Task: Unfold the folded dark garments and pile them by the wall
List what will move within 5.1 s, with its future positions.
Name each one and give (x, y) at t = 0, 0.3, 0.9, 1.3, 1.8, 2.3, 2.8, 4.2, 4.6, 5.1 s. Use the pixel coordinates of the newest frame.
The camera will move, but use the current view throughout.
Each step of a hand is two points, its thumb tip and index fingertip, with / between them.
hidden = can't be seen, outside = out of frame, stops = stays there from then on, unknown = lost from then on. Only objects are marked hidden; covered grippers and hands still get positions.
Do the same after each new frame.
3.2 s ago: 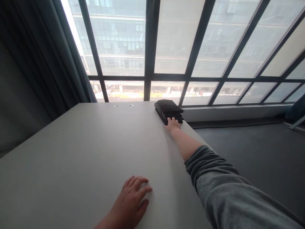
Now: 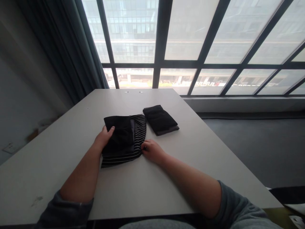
black garment: (160, 118) (160, 118) (158, 118) (153, 132) (160, 134) (157, 138) (146, 146) (148, 149) (147, 147) (145, 146)
gray garment: (168, 130) (168, 130) (165, 124) (163, 119) (156, 122) stops
black garment: (118, 133) (130, 130) (107, 127) stops
blue-gray garment: (132, 128) (138, 123) (125, 121) stops
black white-striped garment: (133, 142) (137, 141) (132, 131) (135, 129) stops
left hand: (113, 128)/(108, 126) (139, 149)/(132, 127) (122, 141)/(128, 131) (149, 147)/(149, 134) (138, 140)/(137, 136) (141, 151)/(148, 138) (130, 137)/(127, 140) (145, 146)/(145, 139) (127, 136)/(125, 140) (130, 134)/(126, 137)
right hand: (144, 151)/(141, 150) (143, 135)/(142, 134) (162, 126)/(162, 124) (157, 127)/(160, 131) (177, 125)/(173, 120) (172, 124)/(162, 125) (161, 129)/(165, 124) (151, 141)/(158, 144) (165, 133)/(169, 135) (157, 135)/(159, 130)

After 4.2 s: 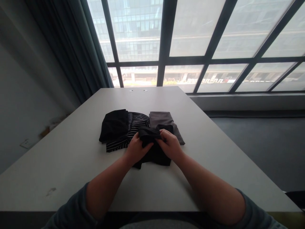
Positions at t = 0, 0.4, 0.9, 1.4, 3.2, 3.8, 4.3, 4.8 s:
black garment: (153, 146) (152, 144) (151, 143) (156, 143) hidden (92, 118) stops
gray garment: (163, 122) (163, 122) (163, 122) (163, 122) (164, 124) (165, 129) (168, 134) (166, 138)
left hand: (151, 143)/(150, 136) (133, 134)/(131, 137) (136, 131)/(132, 134) (141, 138)/(134, 142) unknown
right hand: (157, 138)/(163, 141) (170, 131)/(175, 132) (162, 133)/(165, 127) (174, 130)/(180, 133) (162, 136)/(160, 135) (168, 137)/(164, 135) (165, 130)/(161, 133) (182, 120)/(177, 125)

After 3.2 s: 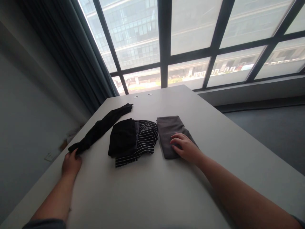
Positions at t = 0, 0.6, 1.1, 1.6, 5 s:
gray garment: (173, 134) (175, 140) (179, 149) (177, 156) (142, 163)
right hand: (172, 146)/(170, 145) (180, 146)/(175, 144) (175, 142)/(171, 144) (193, 130)/(188, 135) (201, 136)/(200, 125)

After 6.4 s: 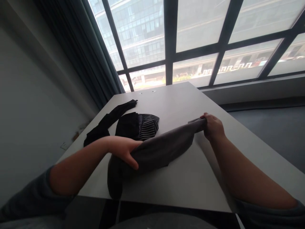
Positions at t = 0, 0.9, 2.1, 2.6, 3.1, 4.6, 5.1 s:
gray garment: (157, 151) hidden (102, 124) stops
black garment: (128, 126) (128, 126) (130, 123) (128, 122) (154, 136) (161, 143) (164, 141)
right hand: (203, 112)/(202, 117) (179, 132)/(176, 130) (164, 155)/(159, 153) (164, 153)/(158, 151) (170, 143)/(163, 140) (177, 136)/(176, 132) (200, 126)/(196, 124)

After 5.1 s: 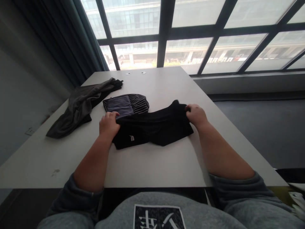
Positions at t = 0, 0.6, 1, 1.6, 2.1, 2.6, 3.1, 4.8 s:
black garment: (152, 127) (153, 122) (154, 120) (158, 121) (156, 120) (160, 121) (162, 120) (164, 131)
left hand: (118, 122)/(119, 116) (131, 130)/(132, 124) (128, 129)/(127, 123) (134, 127)/(133, 128) (132, 130)/(132, 127) (131, 118)/(132, 123) (149, 136)/(148, 132) (147, 147)/(153, 129)
right hand: (188, 113)/(184, 110) (158, 124)/(156, 124) (176, 110)/(173, 107) (145, 136)/(143, 130) (158, 119)/(165, 124) (149, 135)/(149, 128) (155, 125)/(158, 129) (159, 131)/(156, 129)

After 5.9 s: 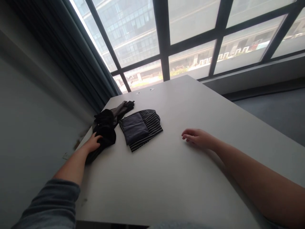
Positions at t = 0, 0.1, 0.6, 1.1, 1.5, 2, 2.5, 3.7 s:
black garment: (103, 131) (104, 131) (102, 127) (104, 123) (105, 119) (104, 123) stops
blue-gray garment: (134, 128) (134, 128) (134, 128) (134, 128) (134, 128) (135, 126) (127, 129) (179, 128)
left hand: (101, 143)/(103, 139) (99, 142)/(102, 135) (116, 131)/(111, 125) (111, 130)/(105, 126) (110, 126)/(105, 123) (138, 139)/(137, 131) (124, 138)/(125, 130) (161, 160)/(166, 151)
right hand: (182, 137)/(182, 138) (183, 137)/(182, 138) (183, 138)/(182, 140) (182, 138)/(182, 140) (181, 138)/(182, 140) (182, 138)/(181, 141) (182, 140)/(180, 141) (197, 116)/(192, 116)

